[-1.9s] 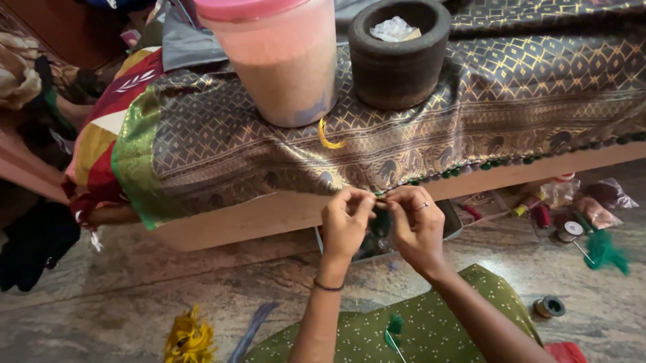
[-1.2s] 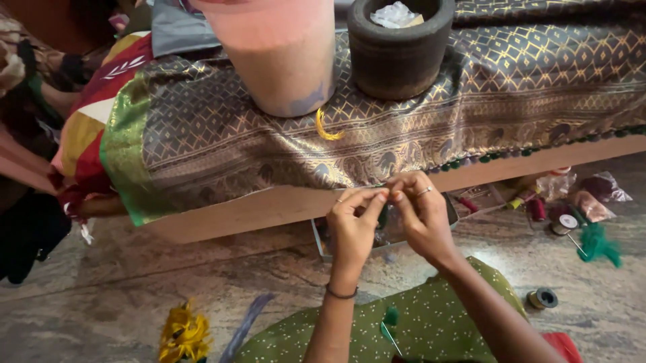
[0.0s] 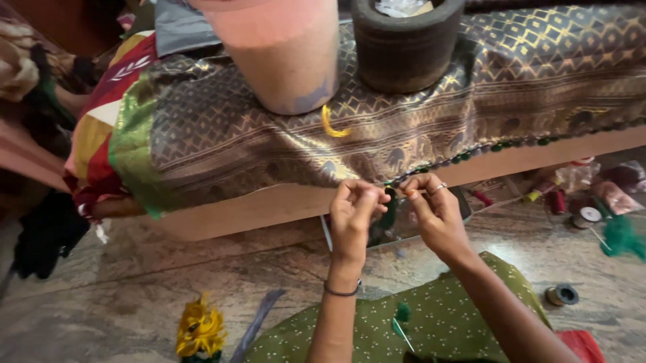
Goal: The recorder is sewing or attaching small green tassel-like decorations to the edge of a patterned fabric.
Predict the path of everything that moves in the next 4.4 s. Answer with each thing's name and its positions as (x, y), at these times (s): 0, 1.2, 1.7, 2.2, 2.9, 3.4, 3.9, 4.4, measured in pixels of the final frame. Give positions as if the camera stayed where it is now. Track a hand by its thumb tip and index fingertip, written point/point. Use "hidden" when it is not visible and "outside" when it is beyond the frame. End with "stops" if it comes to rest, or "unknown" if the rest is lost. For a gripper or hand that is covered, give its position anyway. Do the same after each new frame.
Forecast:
green thread bundle with needle: (389, 212) (399, 214) (401, 205) (399, 207) (406, 212) (411, 209) (399, 183) (396, 203)
grey and gold patterned fabric: (394, 136) (396, 136) (407, 127) (399, 131) (402, 129) (410, 132) (411, 130) (398, 128)
left hand: (369, 190)/(372, 188) (400, 196)/(397, 190) (389, 186)/(383, 182) (387, 185)/(385, 183) (399, 177)/(410, 187) (414, 188)/(409, 195) (409, 182)/(390, 168) (382, 188)/(381, 188)
right hand: (410, 192)/(408, 193) (413, 192)/(413, 189) (400, 185)/(398, 176) (404, 192)/(402, 183) (419, 167)/(419, 165) (418, 172)/(419, 173) outside unknown

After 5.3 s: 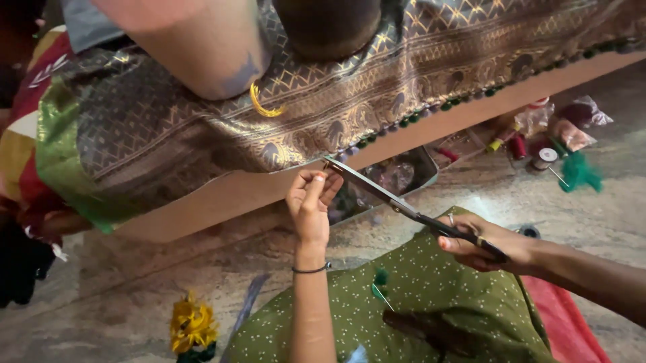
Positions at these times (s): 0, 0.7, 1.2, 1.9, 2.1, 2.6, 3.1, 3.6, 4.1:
green thread bundle with needle: hidden (331, 160) (346, 195) (342, 202) (339, 193) (340, 194) (346, 196) (351, 201) (343, 199)
black-handled scissors: (419, 217) (440, 202) (440, 161) (423, 159) (434, 162) (435, 154) (425, 155) (430, 160) (504, 260)
grey and gold patterned fabric: (328, 106) (332, 97) (330, 98) (329, 104) (330, 105) (331, 101) (336, 100) (343, 103) (342, 100)
left hand: (318, 174)/(320, 175) (319, 154)/(322, 146) (336, 165)/(346, 166) (332, 177)/(344, 174) (327, 176)/(331, 165) (336, 169)/(345, 170) (339, 170)/(351, 169) (342, 170)/(352, 171) (328, 175)/(338, 171)
right hand: (440, 242)/(450, 246) (457, 226)/(472, 230) (461, 198)/(461, 167) (453, 197)/(462, 162) (471, 198)/(479, 169) (473, 195)/(476, 157) (450, 190)/(458, 158) (452, 200)/(453, 169) (522, 285)/(517, 280)

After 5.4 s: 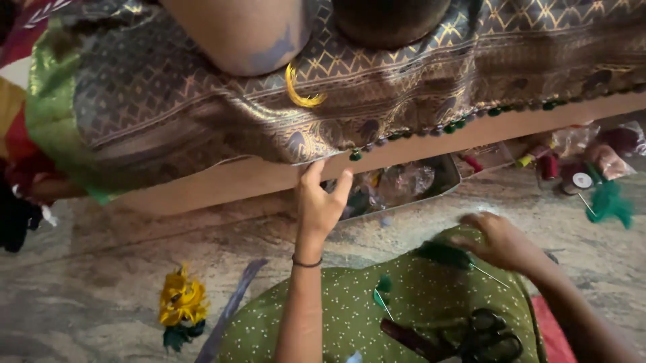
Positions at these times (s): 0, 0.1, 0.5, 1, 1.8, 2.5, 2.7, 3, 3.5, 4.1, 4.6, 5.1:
green thread bundle with needle: (446, 255) (446, 255) (446, 255) (446, 255) (447, 259) (437, 257) (430, 224) (419, 207) (437, 188) (489, 185) (349, 221) (353, 214)
left hand: (346, 173)/(338, 163) (345, 165)/(346, 162) (355, 163)/(359, 157) (331, 161)/(351, 148) (363, 159)/(370, 155) (367, 159)/(381, 153) (386, 158)/(390, 155) (390, 162)/(391, 159) (398, 153)/(396, 155) (370, 162)/(382, 160) (334, 168)/(339, 166) (334, 168)/(339, 181)
right hand: (459, 243)/(461, 223) (416, 214)/(414, 198) (394, 156)/(394, 151) (440, 213)/(439, 205) (497, 283)/(473, 287) (440, 237)/(434, 230) (418, 202)/(414, 184) (415, 160)/(411, 159) (471, 142)/(462, 132) (495, 155)/(488, 148) (357, 187)/(355, 183) (353, 179)/(350, 175)

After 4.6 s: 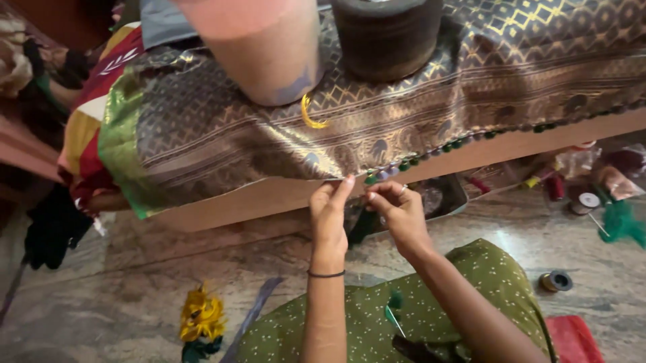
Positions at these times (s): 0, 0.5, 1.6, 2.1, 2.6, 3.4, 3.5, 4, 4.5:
green thread bundle with needle: (361, 224) (367, 216) (363, 210) (368, 202) (352, 210) (347, 146) (344, 146) (343, 184) (336, 194)
grey and gold patterned fabric: (373, 123) (373, 125) (376, 124) (367, 123) (372, 122) (364, 125) (365, 126) (348, 121) (355, 123)
left hand: (348, 179)/(353, 178) (348, 179)/(353, 190) (351, 179)/(352, 178) (354, 181)/(359, 174) (348, 180)/(358, 184) (339, 180)/(357, 176) (341, 179)/(356, 176) (335, 181)/(325, 174) (331, 185)/(318, 190)
right hand: (369, 198)/(367, 194) (365, 190)/(362, 186) (375, 176)/(379, 171) (364, 167)/(366, 161) (356, 157)/(359, 155) (364, 62)/(363, 60) (361, 58)/(361, 57) (389, 154)/(390, 156) (349, 233)/(347, 233)

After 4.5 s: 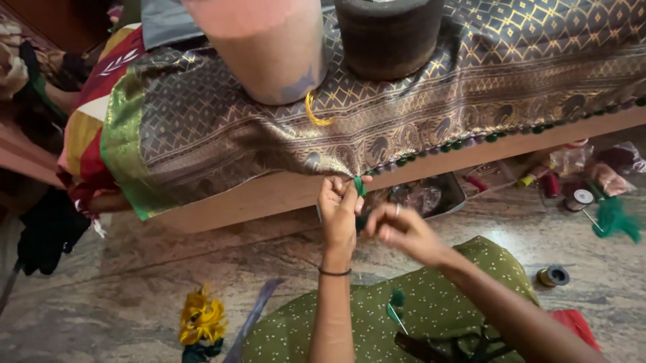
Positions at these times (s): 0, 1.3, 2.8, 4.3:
green thread bundle with needle: (359, 192) (365, 193) (373, 192) (378, 195)
dark brown comb: (422, 349) (422, 349) (422, 349) (413, 221)
grey and gold patterned fabric: (376, 121) (380, 120) (382, 118) (397, 117)
left hand: (354, 183)/(341, 188) (355, 179)/(359, 184) (366, 184)/(370, 179) (375, 175)/(385, 177)
right hand: (375, 229)/(372, 230) (367, 188)/(359, 196) (365, 172)/(365, 184) (427, 238)/(407, 210)

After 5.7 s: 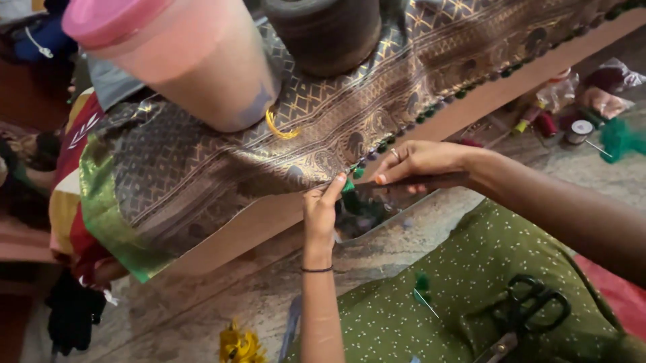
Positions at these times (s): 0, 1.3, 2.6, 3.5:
green thread bundle with needle: (350, 197) (342, 189) (342, 209) hidden
dark brown comb: (416, 183) (417, 303) stops
grey and gold patterned fabric: (345, 117) (337, 115) (334, 103) (358, 102)
left hand: (342, 177)/(350, 182) (329, 186)/(337, 187) (332, 187)/(337, 187) (336, 187)/(337, 187)
right hand: (381, 177)/(372, 183) (349, 190)/(346, 196) (295, 137)/(278, 120) (269, 114)/(264, 110)

